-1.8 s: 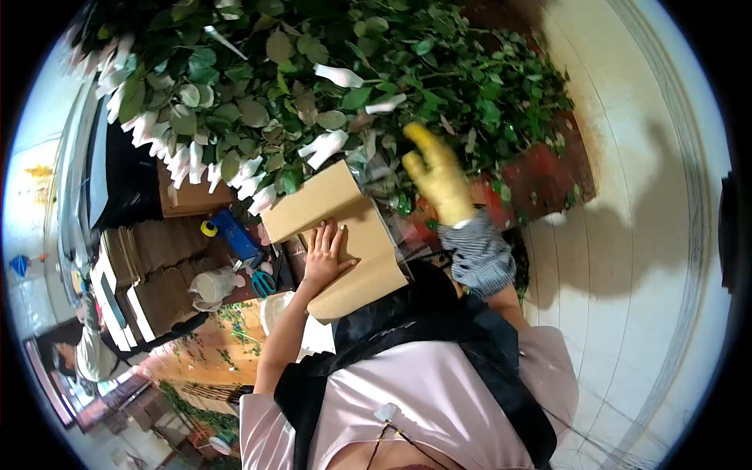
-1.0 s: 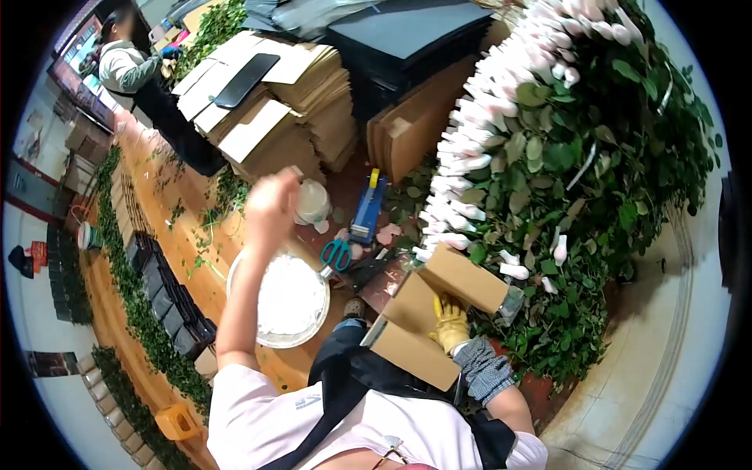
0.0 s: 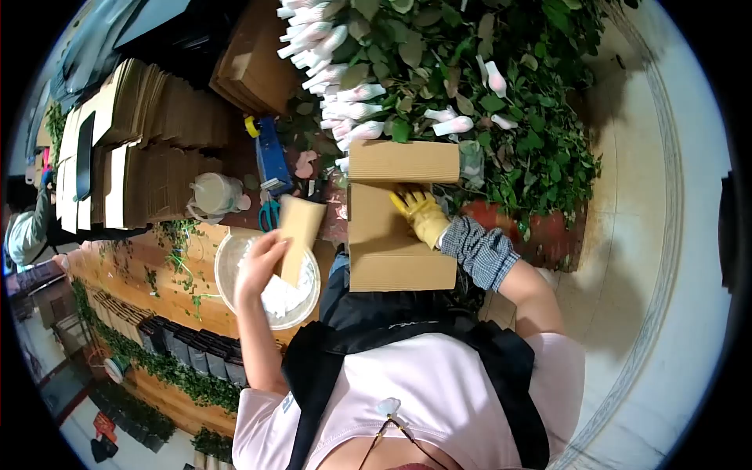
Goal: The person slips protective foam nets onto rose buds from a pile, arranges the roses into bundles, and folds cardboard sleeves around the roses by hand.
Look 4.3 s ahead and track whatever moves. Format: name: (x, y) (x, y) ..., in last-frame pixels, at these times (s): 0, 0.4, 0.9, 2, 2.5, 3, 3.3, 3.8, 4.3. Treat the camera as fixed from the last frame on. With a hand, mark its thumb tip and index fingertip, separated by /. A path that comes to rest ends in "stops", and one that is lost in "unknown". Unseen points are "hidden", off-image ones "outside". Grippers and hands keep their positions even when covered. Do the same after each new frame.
small cardboard insert: (297, 237) (375, 212) (378, 209) (373, 205) (373, 198) stops
pink rose with leafy stem: (506, 103) (506, 103) (506, 103) (506, 145) (410, 230) (407, 229) (402, 233) (391, 232) (389, 230)
pink rose with leafy stem: hidden hidden hidden hidden hidden hidden (497, 63) (427, 220) (426, 219)
left hand: (288, 243)/(289, 231) (370, 209)/(360, 209) (368, 213)/(371, 210) (370, 211)/(370, 208) (379, 240)/(377, 221) (380, 237)/(379, 221) (378, 240)/(380, 224) (379, 235)/(375, 230) (379, 236)/(383, 217)
right hand: (408, 212)/(392, 192) (403, 220)/(393, 197) (393, 215)/(385, 204) (560, 194)/(561, 190) (498, 210)/(496, 192) unknown

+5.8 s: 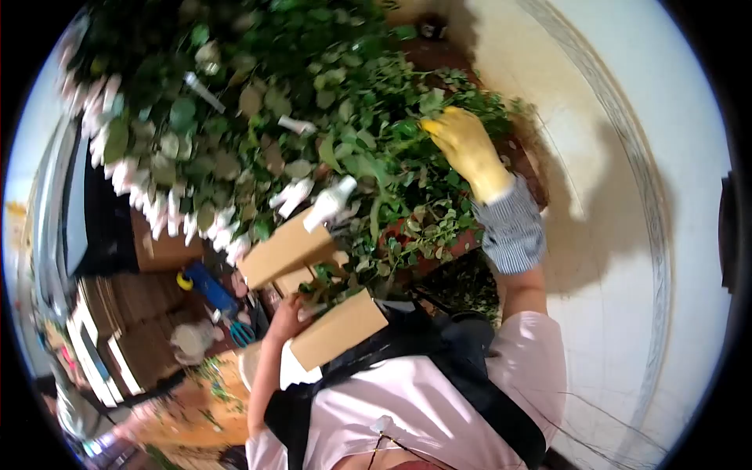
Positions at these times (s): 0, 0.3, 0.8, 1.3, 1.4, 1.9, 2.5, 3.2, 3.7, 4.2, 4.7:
pink rose with leafy stem: (399, 153) (338, 268) (342, 268) (337, 270) (338, 271) hidden hidden hidden hidden hidden hidden
pink rose with leafy stem: hidden hidden hidden hidden hidden (417, 150) (383, 139) (340, 266) stops
pink rose with leafy stem: hidden hidden hidden hidden hidden hidden (416, 223) (416, 223) (416, 223) (482, 163) (417, 131)
left hand: (309, 319)/(305, 299) (309, 311)/(306, 301) (305, 309)/(305, 293) (307, 305)/(299, 291) (307, 306)/(298, 292) (307, 306)/(296, 293) stops
right hand: (429, 131)/(425, 132) (369, 255)/(363, 253) (371, 262)/(367, 259) (410, 161)/(405, 149) (413, 154)/(409, 149) (448, 142)/(443, 137) (436, 103)/(427, 106) (365, 247)/(380, 253) (392, 232)/(384, 213) (502, 141)/(498, 134) (477, 106)/(459, 90)

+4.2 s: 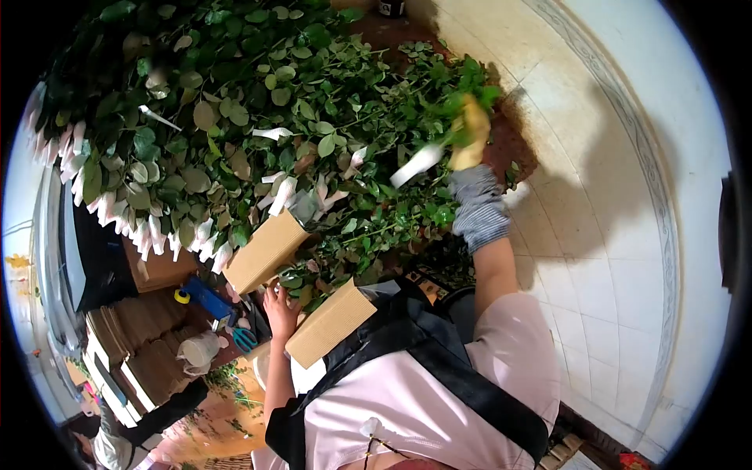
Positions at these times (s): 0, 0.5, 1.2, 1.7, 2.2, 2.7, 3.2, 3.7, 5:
pink rose with leafy stem: hidden hidden hidden hidden (309, 291) (309, 291) (305, 290) (292, 296) (292, 296)
pink rose with leafy stem: (323, 258) (324, 261) hidden hidden (281, 277) (281, 277) (281, 277) (281, 277) (286, 271)
pink rose with leafy stem: (452, 132) (365, 109) (310, 252) (309, 256) (274, 274) (274, 274) (274, 274) (274, 274) (286, 265)
white foam nets: hidden hidden hidden hidden (298, 309) (256, 322) (269, 314) (278, 297) (278, 381)
left hand: (297, 303)/(284, 287) (297, 303)/(284, 286) (300, 299)/(285, 287) (297, 302)/(283, 288) (286, 310)/(293, 315) (248, 326)/(253, 328) (262, 320)/(265, 321) (273, 297)/(274, 297) (269, 372)/(272, 375)
right hand: (469, 105)/(464, 98) (423, 71)/(398, 58) (332, 236)/(331, 236) (338, 238)/(333, 234) (311, 300)/(316, 294) (320, 297)/(323, 290) (311, 286)/(313, 279) (304, 272)/(308, 268) (294, 267)/(281, 254)

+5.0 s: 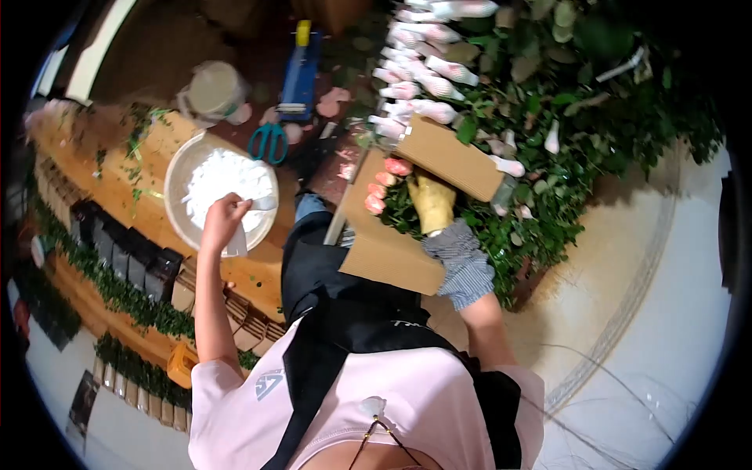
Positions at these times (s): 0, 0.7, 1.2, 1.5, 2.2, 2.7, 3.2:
pink rose with leafy stem: (383, 209) (383, 209) (374, 208) (366, 208) stops
pink rose with leafy stem: (385, 195) (385, 195) (380, 192) (375, 199) (369, 196) stops
pink rose with leafy stem: (392, 182) (392, 182) (392, 182) (392, 182) (380, 181) (373, 184) (373, 184)
pink rose with leafy stem: (398, 168) (392, 166) (392, 166) (392, 166) (392, 166) (392, 166) (382, 170)
left hand: (250, 203)/(242, 205) (385, 251)/(381, 246) (400, 232)/(392, 227) (397, 233)/(386, 225) (398, 230)/(382, 217) (394, 221)/(384, 208) (393, 217)/(383, 205)
right hand: (409, 177)/(419, 157) (390, 202)/(395, 190) (378, 205)/(388, 196) (372, 202)/(376, 198) (385, 185)/(395, 180) (390, 192)/(391, 182) (390, 188)/(393, 174)

